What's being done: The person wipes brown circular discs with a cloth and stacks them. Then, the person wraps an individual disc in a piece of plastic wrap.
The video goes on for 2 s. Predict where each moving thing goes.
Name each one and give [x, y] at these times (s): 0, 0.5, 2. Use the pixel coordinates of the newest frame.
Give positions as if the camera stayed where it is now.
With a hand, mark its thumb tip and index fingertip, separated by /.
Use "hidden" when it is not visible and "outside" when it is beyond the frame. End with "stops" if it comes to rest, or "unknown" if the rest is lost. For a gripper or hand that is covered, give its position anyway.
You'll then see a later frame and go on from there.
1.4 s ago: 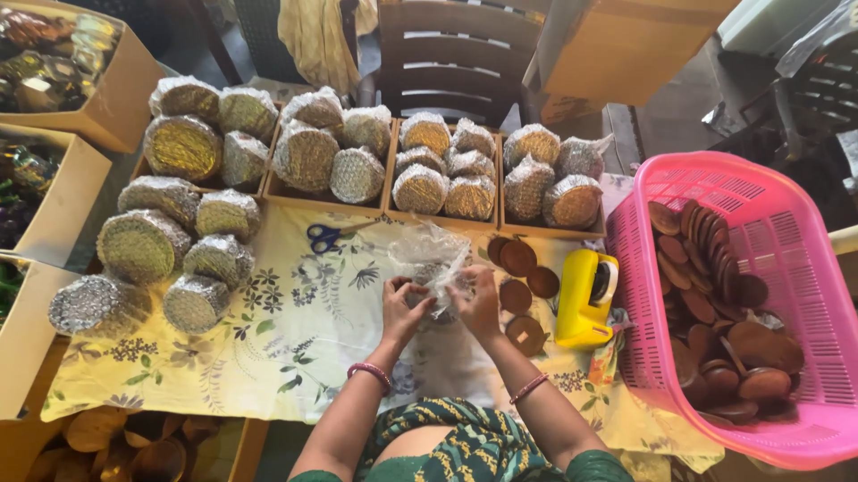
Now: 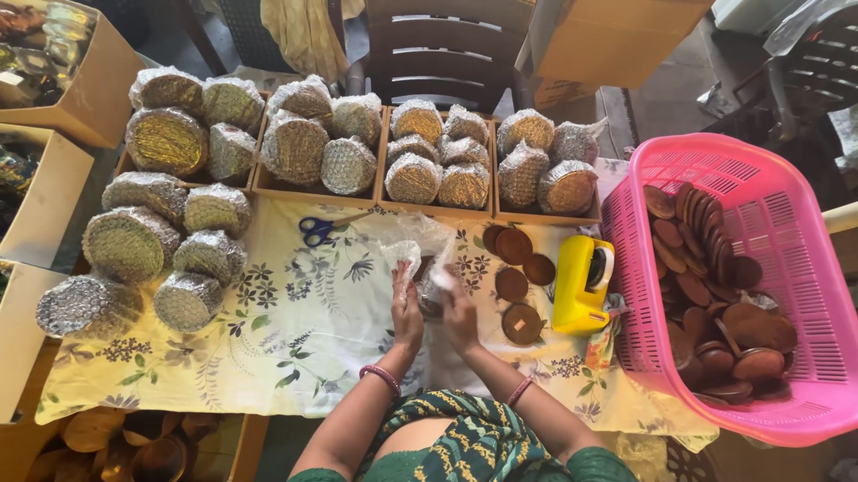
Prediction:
left hand: [410, 282]/[409, 262] [414, 288]/[413, 266] [447, 300]/[431, 263]
right hand: [443, 289]/[445, 270] [410, 328]/[414, 279] [440, 298]/[441, 284]

